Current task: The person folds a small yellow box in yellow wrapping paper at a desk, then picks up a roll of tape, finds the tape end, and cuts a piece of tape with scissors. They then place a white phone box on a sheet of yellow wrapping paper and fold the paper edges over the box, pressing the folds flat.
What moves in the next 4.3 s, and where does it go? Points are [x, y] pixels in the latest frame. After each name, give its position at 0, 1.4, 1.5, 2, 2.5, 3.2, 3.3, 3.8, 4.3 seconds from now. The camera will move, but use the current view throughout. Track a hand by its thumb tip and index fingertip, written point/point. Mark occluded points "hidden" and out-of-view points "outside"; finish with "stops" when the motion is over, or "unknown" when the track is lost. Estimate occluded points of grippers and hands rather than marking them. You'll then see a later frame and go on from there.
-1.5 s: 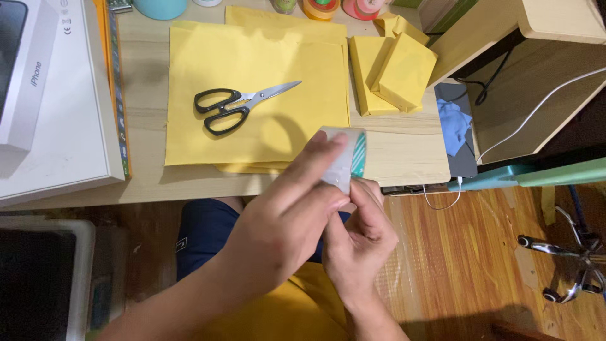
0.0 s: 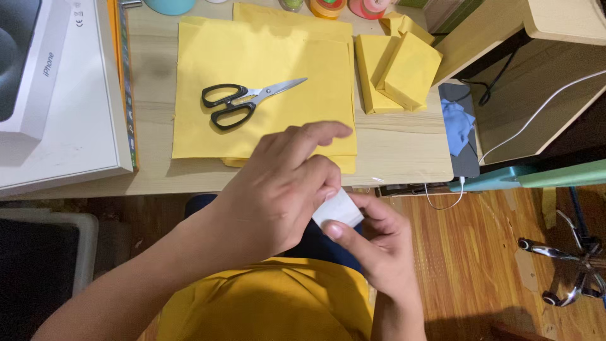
roll of clear tape: [338, 212] [312, 230] [313, 236] [334, 231] [341, 228] [336, 226] stops
black-handled scissors: [254, 98] [254, 98] [254, 98] [254, 98] [254, 98] [254, 98] [254, 98] [234, 98] [208, 94]
left hand: [328, 193]/[325, 187] [309, 210]/[303, 205] [312, 211]/[310, 201] [343, 202]/[354, 188] [350, 173]/[349, 160] [347, 178]/[335, 163] [333, 179]/[323, 163] [208, 109]/[191, 96] [212, 115]/[198, 111]
right hand: [333, 229]/[334, 201] [301, 248]/[299, 236] [309, 261]/[306, 244] [331, 219]/[334, 214] [346, 212]/[340, 204] [341, 209]/[335, 202] [339, 210]/[333, 202] [340, 210]/[334, 204] [344, 205]/[338, 207]

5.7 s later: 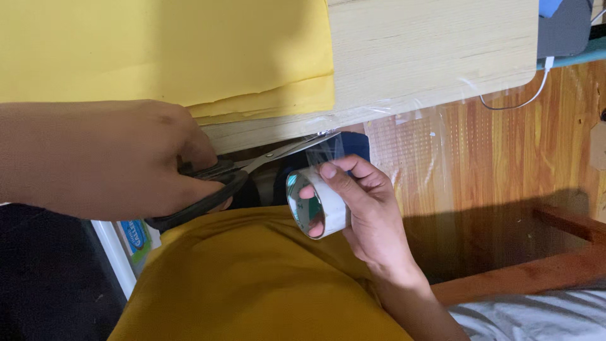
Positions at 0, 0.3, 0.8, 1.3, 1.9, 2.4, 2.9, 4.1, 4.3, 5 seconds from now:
roll of clear tape: [317, 203] [320, 202] [338, 211] [276, 198] [269, 181] [283, 192] [277, 196] [277, 200] [279, 201] [250, 219]
black-handled scissors: [248, 167] [247, 167] [246, 172] [127, 36] [235, 52] [231, 66] [146, 144] [179, 161] [176, 164] [12, 136]
left hand: [220, 187]/[160, 202] [221, 191]/[170, 201] [203, 191]/[154, 185] [192, 127]/[136, 55] [256, 105]/[214, 46] [259, 116]/[213, 59] [150, 176]/[129, 166] [160, 189]/[110, 193] [157, 186]/[110, 194] [126, 169]/[117, 106]
right hand: [332, 170]/[323, 171] [336, 169]/[326, 170] [342, 181]/[334, 181] [286, 163]/[277, 164] [278, 156]/[271, 152] [276, 171]/[275, 154] [277, 163]/[269, 164] [284, 165]/[273, 167] [282, 168]/[271, 167] [249, 192]/[241, 189]

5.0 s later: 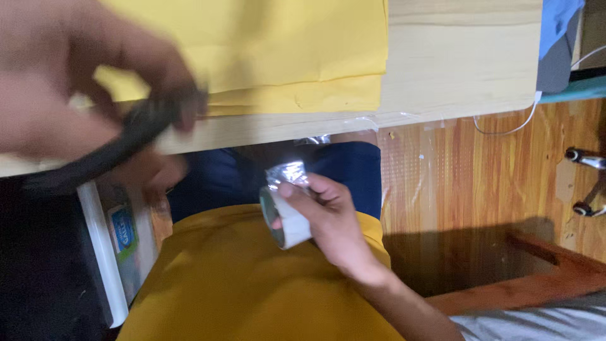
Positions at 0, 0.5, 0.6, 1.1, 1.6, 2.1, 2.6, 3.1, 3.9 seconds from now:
roll of clear tape: [285, 217] [272, 183] [274, 180] [273, 178] [273, 189] [273, 194] [274, 198] stops
black-handled scissors: [166, 112] [303, 75] [303, 68] [315, 77] [315, 67] [213, 99] [183, 157] [206, 149] [204, 148]
left hand: [205, 157]/[195, 102] [262, 112]/[238, 66] [266, 109]/[238, 72] [277, 114]/[257, 78] [281, 114]/[253, 66] [179, 147]/[130, 116] [179, 191]/[96, 193] [200, 184]/[113, 182] [186, 188]/[106, 170]
right hand: [286, 191]/[277, 190] [281, 150]/[271, 149] [283, 150]/[273, 149] [281, 147]/[271, 148] [269, 161]/[265, 153] [281, 157]/[270, 158] [284, 161]/[273, 164] stops

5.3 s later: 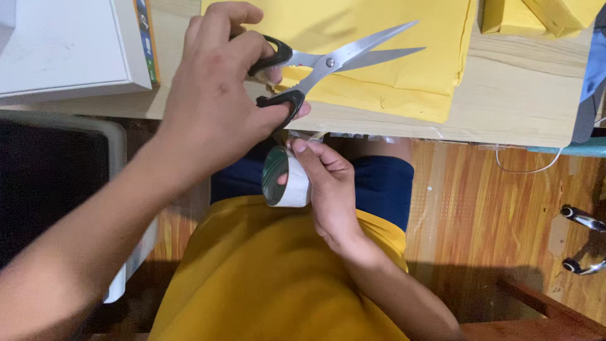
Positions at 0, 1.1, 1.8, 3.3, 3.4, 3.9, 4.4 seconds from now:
roll of clear tape: [286, 177] [289, 177] [292, 180] [300, 195] [301, 195] [255, 189] [253, 184]
black-handled scissors: [319, 66] [325, 88] [240, 145] [256, 142] [255, 133] [125, 133] [123, 123]
left hand: [299, 110]/[265, 74] [309, 114]/[281, 61] [209, 185]/[142, 156] [222, 186]/[155, 155] [217, 183]/[150, 149] [176, 213]/[163, 193] [150, 153]/[135, 143]
right hand: [300, 145]/[288, 145] [297, 151]/[291, 145] [309, 148]/[294, 149] [306, 163]/[296, 164] [305, 165]/[294, 167] [257, 169]/[248, 159] [260, 169]/[249, 155]

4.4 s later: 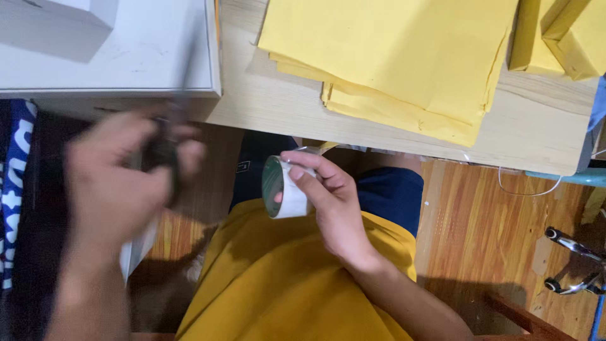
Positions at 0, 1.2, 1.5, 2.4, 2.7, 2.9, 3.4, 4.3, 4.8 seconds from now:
roll of clear tape: [287, 187] [316, 247] [318, 243] [298, 199] [301, 188] [291, 184] [299, 184] stops
black-handled scissors: [175, 118] [330, 178] [324, 164] [339, 149] [351, 119] [345, 115] [344, 110] [314, 142] [252, 132]
left hand: [197, 150]/[183, 139] [312, 230]/[307, 221] [315, 221]/[319, 208] [307, 170]/[305, 169] [304, 134]/[300, 122] [303, 132]/[301, 119] [308, 133]/[296, 113] [291, 187]/[276, 154] [260, 163]/[224, 168]
right hand: [296, 172]/[285, 158] [331, 220]/[319, 219] [334, 217]/[322, 216] [286, 181]/[290, 159] [301, 179]/[303, 153] [301, 169]/[302, 152] [298, 171]/[304, 151] [302, 169]/[304, 155] [297, 173]/[297, 152]

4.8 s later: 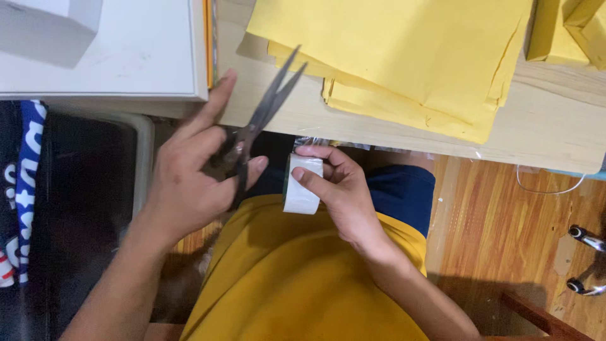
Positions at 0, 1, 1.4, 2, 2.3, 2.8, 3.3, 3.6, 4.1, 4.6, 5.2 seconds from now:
roll of clear tape: [303, 184] [316, 178] [314, 179] [315, 182] [320, 185] [328, 201] [539, 192] outside outside outside outside
black-handled scissors: [251, 133] [241, 149] [246, 146] [246, 149] [245, 152] [172, 189] [241, 90] outside outside outside outside
yellow wrapping paper sheet: [383, 40] [383, 40] [383, 40] [383, 40] [383, 40] [383, 40] [383, 40] [383, 40] [383, 40] [383, 40] outside
left hand: [258, 164]/[223, 170] [216, 184]/[191, 150] [228, 176]/[212, 143] [228, 181]/[202, 149] [227, 183]/[204, 154] [186, 236]/[193, 197] [304, 181]/[299, 131] [384, 67]/[327, 67] outside outside outside
right hand: [298, 173]/[299, 152] [308, 155]/[304, 145] [313, 148]/[307, 144] [317, 151]/[313, 146] [318, 153]/[314, 148] [314, 183]/[310, 171] [462, 212]/outside outside outside [447, 134]/[490, 77] [552, 57]/[576, 53]

